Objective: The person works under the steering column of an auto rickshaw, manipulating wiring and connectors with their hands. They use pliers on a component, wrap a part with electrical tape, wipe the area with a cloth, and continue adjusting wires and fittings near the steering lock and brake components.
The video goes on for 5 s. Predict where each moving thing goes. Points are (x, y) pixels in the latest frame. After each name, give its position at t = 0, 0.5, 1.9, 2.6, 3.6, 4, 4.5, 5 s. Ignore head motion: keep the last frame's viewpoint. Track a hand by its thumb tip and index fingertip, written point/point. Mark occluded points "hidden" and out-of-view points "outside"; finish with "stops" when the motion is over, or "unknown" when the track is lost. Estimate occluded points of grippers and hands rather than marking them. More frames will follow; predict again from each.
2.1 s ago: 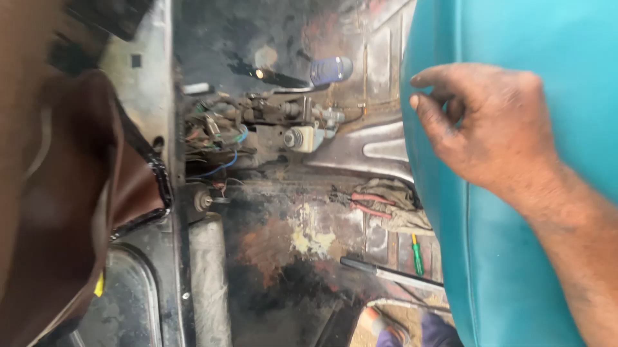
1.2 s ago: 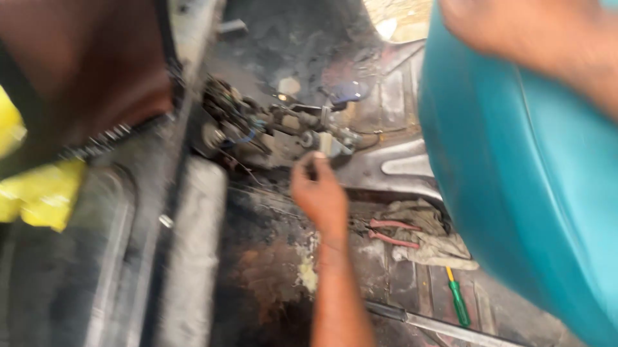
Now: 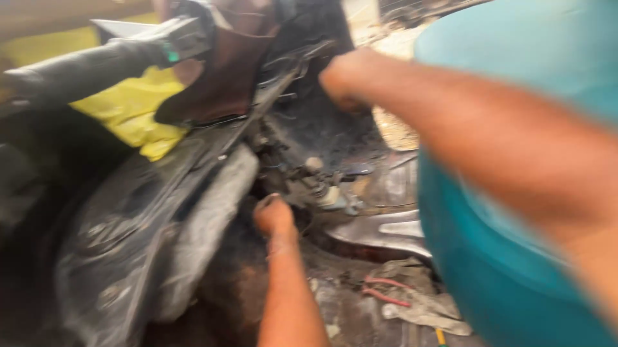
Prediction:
left hand: (276, 194)/(277, 195) (260, 181)/(263, 182) (254, 163)/(254, 158) (253, 164)/(255, 159) (255, 166)/(256, 162) (250, 164)/(253, 160) (250, 165)/(250, 161) (253, 163)/(247, 165)
right hand: (353, 99)/(345, 90) (346, 273)/(350, 273) (262, 157)/(259, 154) (260, 160)/(258, 154) (262, 161)/(258, 154) (253, 163)/(251, 155) (255, 162)/(256, 158) (257, 163)/(257, 160)

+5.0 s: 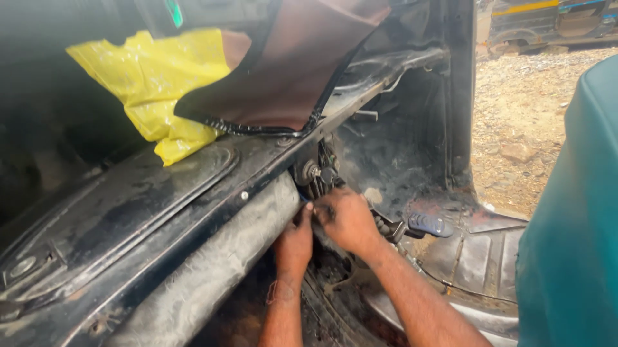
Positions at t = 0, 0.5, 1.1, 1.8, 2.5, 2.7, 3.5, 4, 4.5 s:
red-handled pliers: hidden hidden hidden hidden hidden outside (384, 319) (355, 228) (348, 223)
left hand: (311, 207)/(302, 205) (309, 209)/(302, 205) (306, 208)/(304, 206) (303, 203)/(300, 199) (306, 203)/(303, 199) (309, 209)/(303, 203) (312, 204)/(312, 218) (303, 211)/(296, 208) (300, 210)/(290, 206)
right hand: (318, 211)/(318, 206) (322, 214)/(320, 206) (318, 214)/(314, 201) (317, 215)/(314, 199) (316, 204)/(316, 200) (351, 241)/(357, 230) outside/(377, 326) (380, 252)/(365, 219) (381, 240)/(365, 231)

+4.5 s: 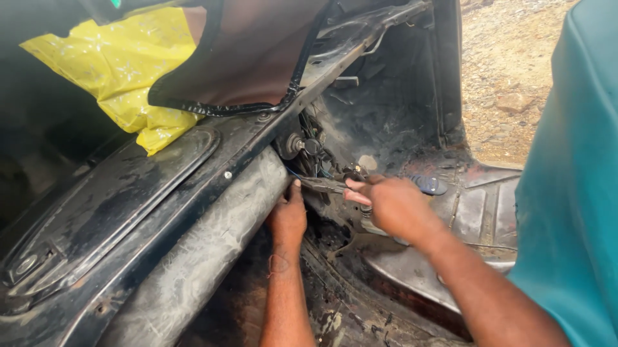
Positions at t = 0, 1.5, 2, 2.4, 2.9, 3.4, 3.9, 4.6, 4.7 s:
red-handled pliers: (342, 188) (368, 332) (356, 291) (345, 253) (322, 173) (325, 154) (317, 166) (312, 174) (313, 176)
left hand: (297, 182)/(288, 180) (268, 169)/(266, 163) (265, 169)/(268, 165) (242, 178)/(247, 170) (273, 197)/(271, 178) (261, 185)/(255, 168) (253, 186)/(247, 172) stops
right hand: (378, 202)/(362, 194) outside/(381, 346) unknown

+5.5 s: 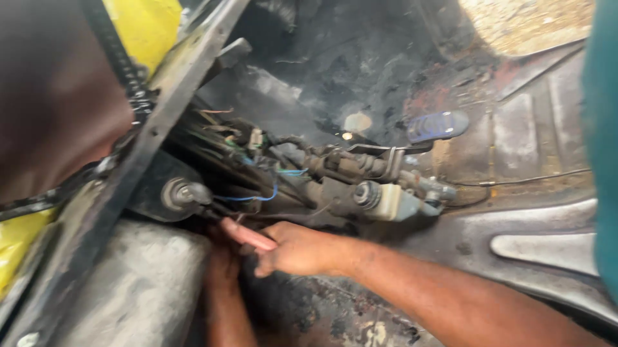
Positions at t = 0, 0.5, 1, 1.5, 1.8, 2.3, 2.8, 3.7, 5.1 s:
red-handled pliers: (240, 231) (233, 222) (253, 233) (326, 315) (344, 307) (358, 308) (367, 311) (372, 326) (372, 326)
roll of black electrical tape: hidden hidden (445, 171) (445, 171) (445, 171) (445, 171) (445, 171) (395, 179) (420, 278)
left hand: (216, 218)/(231, 208) (212, 218)/(212, 207) (219, 211)/(217, 204) (199, 222)/(193, 223) (199, 214)/(188, 225) (198, 223)/(203, 217) (197, 223)/(208, 221) (373, 232)/(350, 208) (417, 311)/(403, 299)
right hand: (259, 271)/(257, 261) (267, 267)/(255, 264) (266, 285)/(250, 272) (379, 180)/(434, 191) (329, 136)/(391, 143) (321, 137)/(390, 161) (330, 54)/(389, 72) (333, 164)/(363, 191) outside/(536, 332)

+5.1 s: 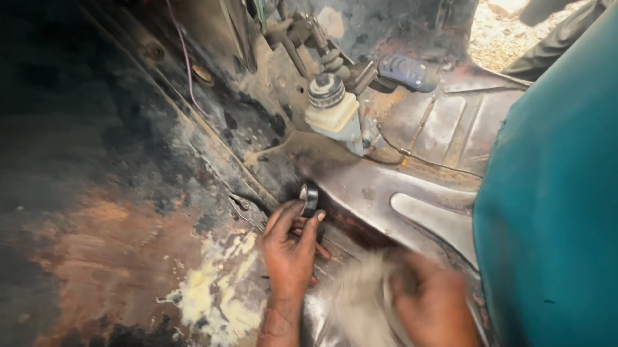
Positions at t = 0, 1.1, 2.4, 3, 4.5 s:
dirty beige cloth rag: (359, 301) (360, 282) (340, 295) stops
left hand: (317, 215)/(307, 200) (316, 210)/(306, 194) (318, 216)/(322, 198) stops
right hand: (397, 288)/(390, 265) (359, 245)/(361, 236) (320, 216)/(333, 201) (323, 218)/(332, 213) (336, 210)/(339, 205)

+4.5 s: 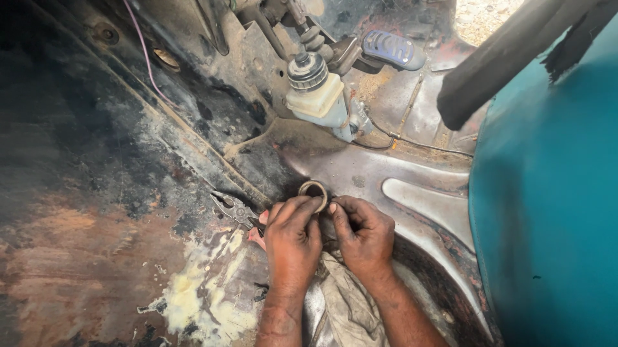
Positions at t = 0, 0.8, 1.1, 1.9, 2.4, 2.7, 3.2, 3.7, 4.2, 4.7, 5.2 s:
roll of black electrical tape: (314, 197) (317, 194) (320, 194) (308, 200) (297, 205) (261, 108) outside outside outside outside outside
left hand: (313, 217)/(319, 199) (318, 212)/(318, 193) (323, 212)/(326, 193) (294, 195)/(301, 190) outside outside outside outside outside outside outside
right hand: (333, 207)/(336, 201) (332, 208)/(337, 198) (337, 207)/(341, 204) (313, 214)/(333, 179) (299, 220)/(305, 202) (248, 133)/(262, 111) outside outside outside outside outside

